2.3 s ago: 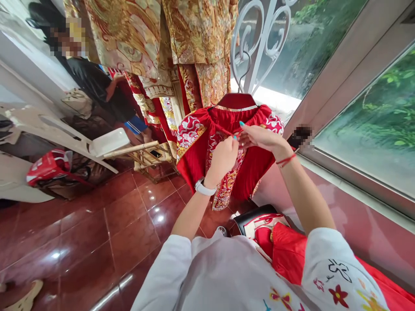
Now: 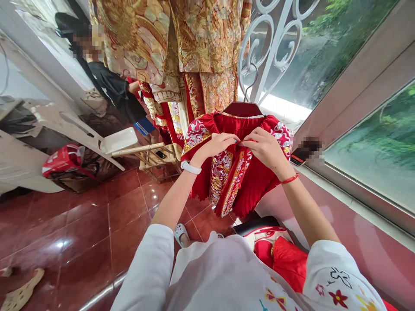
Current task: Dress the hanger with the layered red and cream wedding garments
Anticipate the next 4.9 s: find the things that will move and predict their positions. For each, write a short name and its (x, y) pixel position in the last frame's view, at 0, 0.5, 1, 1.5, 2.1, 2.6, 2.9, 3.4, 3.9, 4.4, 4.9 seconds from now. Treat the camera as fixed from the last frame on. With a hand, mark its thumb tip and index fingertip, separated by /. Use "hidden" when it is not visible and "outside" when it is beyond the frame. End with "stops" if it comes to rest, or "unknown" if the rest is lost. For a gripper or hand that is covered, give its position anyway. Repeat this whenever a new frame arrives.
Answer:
red pleated embroidered skirt: (235, 164) (235, 166) (229, 161) (228, 158) (232, 162) (234, 163) (233, 162) (229, 165) (229, 162) stops
left hand: (234, 140)/(240, 145) (236, 132)/(246, 128) (164, 135)/(159, 129) (158, 153)/(151, 151) (227, 144)/(226, 138) (231, 136)/(225, 144) (218, 121)/(210, 126) (215, 134)/(214, 134) (237, 132)/(243, 124) (237, 133)/(240, 133) (218, 131)/(219, 134)
right hand: (245, 144)/(238, 149) (244, 149)/(242, 154) (260, 145)/(259, 143) (266, 140)/(268, 140) (246, 140)/(247, 144) (244, 144)/(246, 151) (257, 125)/(262, 135) (270, 138)/(262, 138) (240, 122)/(239, 129) (237, 130)/(237, 133) (255, 127)/(253, 132)

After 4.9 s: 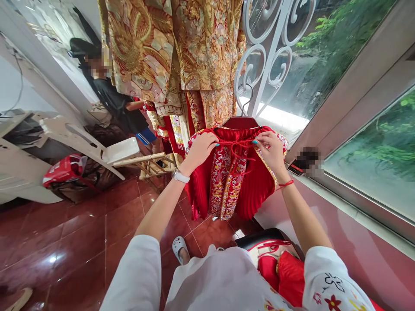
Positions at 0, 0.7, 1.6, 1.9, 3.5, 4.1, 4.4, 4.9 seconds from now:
left hand: (218, 144)/(219, 146) (197, 136)/(198, 131) (198, 131)/(199, 134) (196, 131)/(194, 134) (212, 150)/(210, 149) (200, 147)/(203, 143) (211, 130)/(215, 124) (207, 129)/(212, 128)
right hand: (253, 140)/(251, 145) (267, 155)/(275, 139) (281, 145)/(272, 137) (286, 139)/(278, 131) (256, 151)/(259, 152) (272, 150)/(272, 147) (265, 135)/(264, 129) (264, 132)/(260, 137)

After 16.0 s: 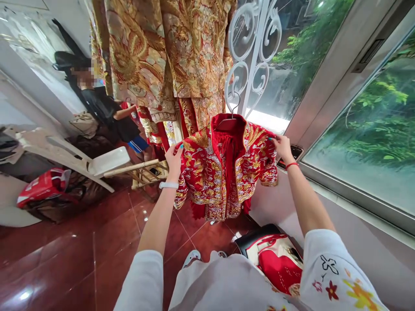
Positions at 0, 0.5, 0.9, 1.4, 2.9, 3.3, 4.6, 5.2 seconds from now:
left hand: (180, 144)/(180, 143) (199, 157)/(189, 148) (224, 153)/(221, 150) (215, 207)/(209, 205) (223, 225)/(220, 221) (221, 225)/(217, 221) (223, 225)/(221, 222) (222, 226)/(217, 232)
right hand: (270, 137)/(269, 136) (271, 139)/(271, 133) (238, 158)/(240, 164) (245, 198)/(248, 198) (226, 226)/(227, 225) (223, 226)/(225, 220) (224, 224)/(225, 222) (221, 225)/(223, 225)

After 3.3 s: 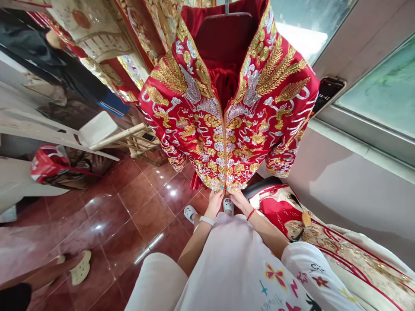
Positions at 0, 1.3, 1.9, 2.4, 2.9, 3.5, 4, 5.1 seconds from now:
red embroidered jacket: (225, 125) (223, 126) (223, 126) (225, 130) (226, 130) (229, 131) stops
left hand: (224, 189)/(219, 185) (226, 189)/(224, 186) (225, 191)/(220, 195) (227, 193)/(224, 193) (225, 195)/(223, 193) (224, 194)/(223, 193) (222, 194)/(219, 193) (220, 190)/(214, 192)
right hand: (226, 191)/(228, 184) (226, 189)/(228, 185) (224, 189)/(226, 188) (226, 194)/(229, 195) (226, 195)/(228, 197) (222, 191)/(226, 195) (223, 186)/(228, 190) (222, 182)/(227, 187)

